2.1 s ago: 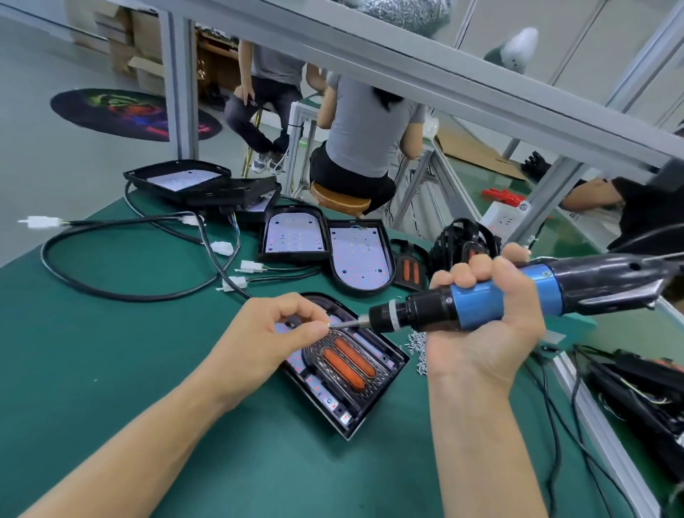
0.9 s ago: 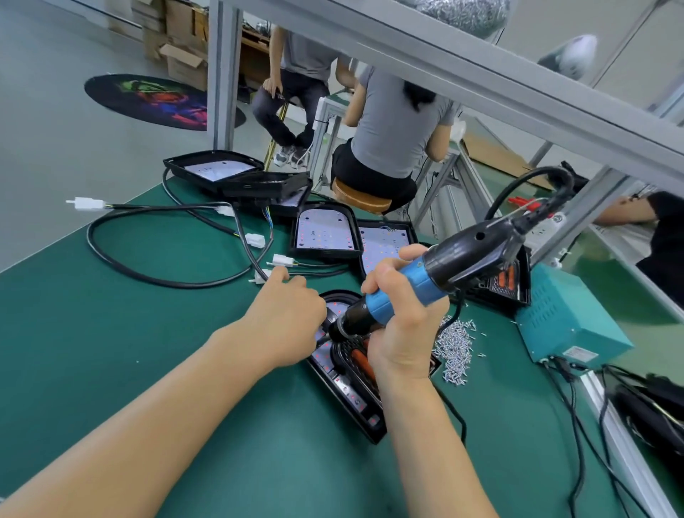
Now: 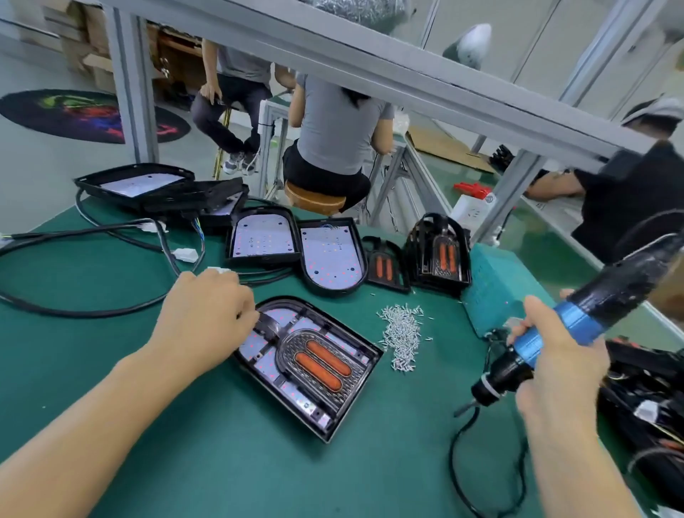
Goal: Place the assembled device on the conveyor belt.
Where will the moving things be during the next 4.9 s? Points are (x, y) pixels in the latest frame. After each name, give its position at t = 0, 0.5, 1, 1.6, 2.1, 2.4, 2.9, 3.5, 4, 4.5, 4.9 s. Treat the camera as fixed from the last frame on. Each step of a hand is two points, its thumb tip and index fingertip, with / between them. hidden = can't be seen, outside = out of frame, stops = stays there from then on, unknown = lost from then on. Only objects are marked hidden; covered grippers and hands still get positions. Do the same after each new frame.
blue and black electric screwdriver: (566, 327) (503, 387) (474, 364) (482, 373) stops
assembled black lamp with orange strips and cable: (310, 365) (304, 363) (308, 363) (301, 366) (317, 342) (346, 285) (355, 282) (352, 284) (372, 297) (355, 301) (407, 298)
left hand: (258, 302)/(251, 312) (246, 321)/(225, 303) (233, 324)/(237, 312) (179, 298)/(204, 272) (213, 243)/(220, 236) (259, 236)/(269, 232) (276, 238)/(287, 226) (149, 388)/(211, 393) (190, 318)/(200, 320) (299, 222)/(314, 215) (370, 223)/(380, 231)
right hand: (528, 298)/(561, 304) (469, 349)/(502, 360) (451, 316)/(483, 315) (306, 373)/(341, 335) (333, 337)/(318, 350) (359, 292)/(337, 303) (362, 283)/(348, 293) (360, 283)/(353, 294) (385, 302)/(362, 307) (370, 304)/(345, 314) (421, 299)/(391, 298)

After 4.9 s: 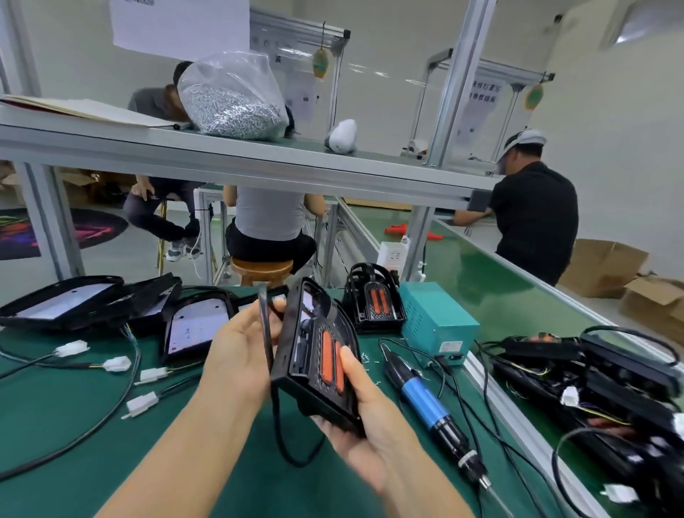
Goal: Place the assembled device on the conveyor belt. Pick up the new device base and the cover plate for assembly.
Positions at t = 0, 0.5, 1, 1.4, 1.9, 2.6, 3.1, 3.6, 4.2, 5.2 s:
assembled black lamp with orange strips and cable: (318, 358) (362, 344) (554, 350) outside outside outside outside outside outside hidden
left hand: (275, 299)/(284, 304) (324, 290)/(348, 298) (512, 344)/(525, 333) (646, 382)/(631, 368) outside outside outside (679, 414)/(663, 370) (567, 382)/(554, 354) (266, 379)/(261, 341)
right hand: (331, 355)/(308, 361) (371, 343)/(347, 349) (546, 342)/(527, 347) outside outside outside outside outside (582, 360)/(588, 335) (287, 371)/(296, 341)

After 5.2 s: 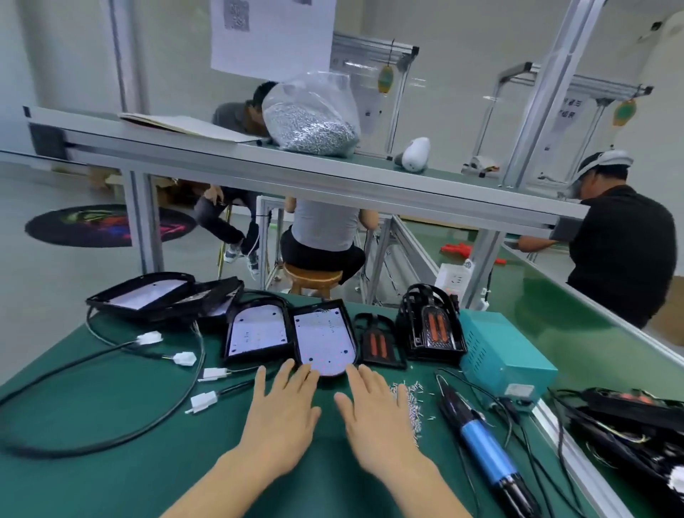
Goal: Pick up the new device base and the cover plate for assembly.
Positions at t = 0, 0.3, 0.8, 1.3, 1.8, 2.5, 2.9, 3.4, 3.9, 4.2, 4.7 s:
black lamp base with white LED board and cable: (325, 340) (325, 340) (325, 342) (369, 316) (349, 344) (334, 356) (263, 431) (280, 445) (280, 427) stops
black cover plate with two orange strips: (378, 342) (378, 342) (378, 342) (378, 342) (378, 342) (378, 342) (378, 342) (378, 342) (378, 342) (371, 334) (382, 322)
left hand: (318, 396)/(316, 355) (263, 373)/(271, 343) (253, 382)/(262, 368) (260, 367)/(269, 353) (269, 369)/(269, 329) (203, 344)/(227, 359) (141, 412)/(161, 420) (232, 396)/(220, 399) (232, 390)/(227, 362) (233, 388)/(226, 362) (233, 389)/(234, 366)
right hand: (340, 390)/(349, 360) (332, 370)/(345, 342) (348, 350)/(353, 360) (389, 345)/(379, 347) (368, 377)/(356, 380) (360, 387)/(358, 401) (311, 442)/(306, 453) (331, 445)/(337, 458) (367, 360)/(370, 355) (362, 357)/(357, 343) (383, 321)/(380, 320)

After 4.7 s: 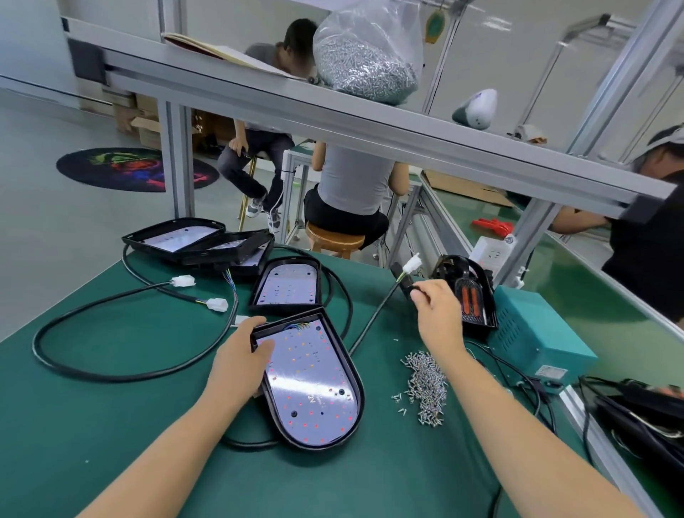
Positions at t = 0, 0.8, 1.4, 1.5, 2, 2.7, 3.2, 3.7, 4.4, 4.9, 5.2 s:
black lamp base with white LED board and cable: (307, 379) (296, 388) (305, 386) (302, 388) (321, 394) (262, 329) (247, 374) (261, 388) (271, 390) (251, 388) (270, 402)
black cover plate with two orange strips: (415, 290) (326, 353) (321, 379) (327, 376) (413, 333) (404, 340) (281, 365) (272, 384) (274, 387) (255, 387) (272, 402)
left hand: (265, 339)/(267, 317) (258, 311)/(282, 323) (275, 316)/(282, 327) (271, 320)/(276, 335) (334, 358)/(364, 357) (236, 331)/(242, 328) (217, 341)/(258, 352) (259, 360)/(270, 361) (247, 360)/(258, 365) (225, 365)/(244, 361) (240, 379)/(256, 377)
right hand: (419, 289)/(415, 288) (332, 393)/(329, 400) (329, 440)/(324, 447) (333, 414)/(328, 429) (420, 385)/(410, 380) (407, 389)/(396, 379) (298, 418)/(279, 424) (281, 442)/(257, 442) (381, 393)/(388, 398) (413, 404)/(425, 420) (370, 334)/(371, 338)

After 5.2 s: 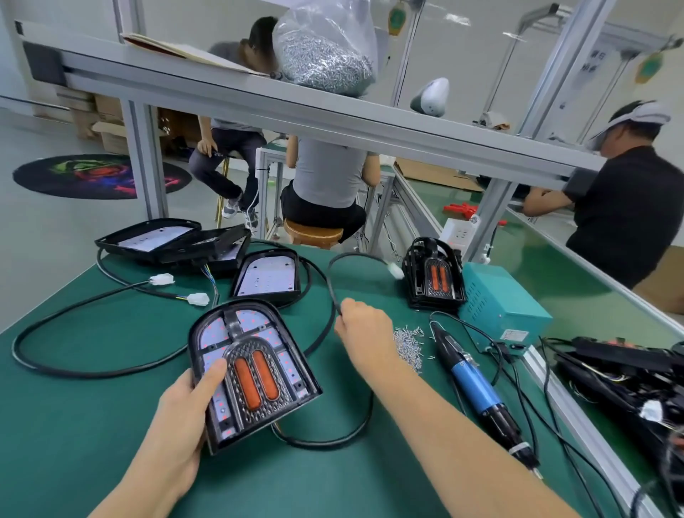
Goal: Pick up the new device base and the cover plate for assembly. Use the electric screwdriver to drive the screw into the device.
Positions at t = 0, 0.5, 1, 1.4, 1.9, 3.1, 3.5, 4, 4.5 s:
blue and black electric screwdriver: (476, 387) (476, 387) (483, 389) (486, 394) (479, 384) (446, 285) (461, 276) (457, 288) (495, 291)
black lamp base with white LED board and cable: (253, 373) (270, 382) (289, 407) (287, 398) stops
black cover plate with two orange strips: (255, 375) (275, 382) (296, 406) (298, 401) stops
left hand: (226, 363)/(241, 360) (249, 374)/(237, 364) (244, 375)/(213, 363) (390, 341)/(398, 348) (375, 354)/(384, 352) (334, 322)/(338, 316) (390, 292)/(399, 304) (391, 287)/(396, 300) (396, 295)/(405, 303)
right hand: (347, 314)/(348, 318) (355, 341)/(358, 340) (448, 358)/(463, 336) (455, 383)/(470, 377) (458, 398)/(474, 384) (419, 286)/(434, 274) (434, 249)/(453, 260) (428, 269)/(435, 260) (470, 253)/(481, 267)

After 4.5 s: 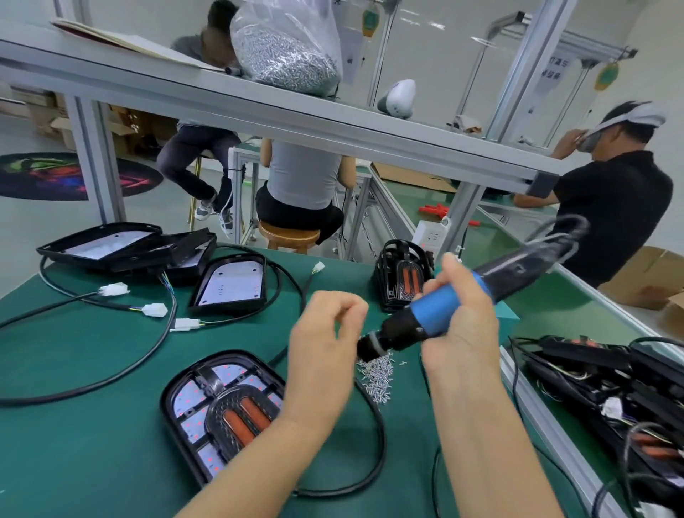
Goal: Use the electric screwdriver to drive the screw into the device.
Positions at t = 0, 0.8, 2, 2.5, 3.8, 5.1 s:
blue and black electric screwdriver: (454, 301) (469, 288) (460, 289) (454, 291) (338, 301) (334, 293)
black lamp base with white LED board and cable: (230, 417) (230, 417) (230, 417) (230, 417) (243, 428) (239, 428)
small silver screw: hidden (301, 329) (291, 332) (292, 333) (231, 374) (229, 371)
left hand: (359, 303)/(368, 311) (299, 338)/(309, 331) (288, 340)/(296, 332) (290, 343)/(298, 334) (185, 369)/(175, 343) (192, 345)/(173, 335)
right hand: (434, 258)/(445, 273) (475, 254)/(481, 244) (463, 253)/(467, 245) (457, 256)/(462, 245) (325, 279)/(334, 267) (321, 271)/(331, 259)

